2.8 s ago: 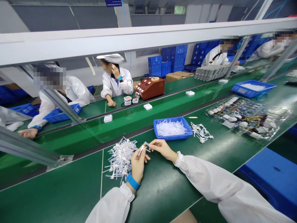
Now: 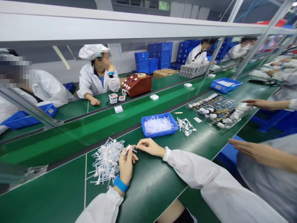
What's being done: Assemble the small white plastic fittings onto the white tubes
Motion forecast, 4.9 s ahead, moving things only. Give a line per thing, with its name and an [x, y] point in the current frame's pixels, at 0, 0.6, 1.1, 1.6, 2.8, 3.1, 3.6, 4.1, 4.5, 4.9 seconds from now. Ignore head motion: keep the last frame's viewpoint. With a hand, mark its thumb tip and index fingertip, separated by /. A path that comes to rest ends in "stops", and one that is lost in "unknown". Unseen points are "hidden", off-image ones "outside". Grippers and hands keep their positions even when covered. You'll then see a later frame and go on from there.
white plastic fitting with tube: [128, 148] [132, 148] [136, 146] [134, 150] stops

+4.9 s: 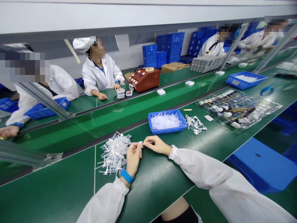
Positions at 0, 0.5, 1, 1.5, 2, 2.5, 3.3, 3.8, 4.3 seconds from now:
left hand: [142, 143]/[141, 145] [142, 143]/[141, 145] [142, 143]/[142, 145] [142, 143]/[142, 150] stops
right hand: [144, 144]/[145, 147] [143, 144]/[144, 146] [143, 144]/[145, 146] [144, 146]/[146, 146] [144, 146]/[145, 149] [144, 146]/[145, 149] [144, 146]/[146, 149] [143, 147]/[147, 152] [142, 148]/[145, 152]

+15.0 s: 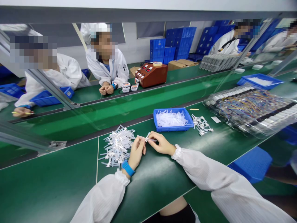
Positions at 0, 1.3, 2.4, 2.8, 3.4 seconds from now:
left hand: [145, 139]/[145, 143] [146, 138]/[145, 142] [145, 138]/[143, 142] [143, 138]/[142, 143] [142, 138]/[144, 137]
right hand: [149, 141]/[149, 143] [148, 140]/[149, 144] [147, 141]/[147, 144] [148, 137]/[149, 144] [151, 135]/[152, 136]

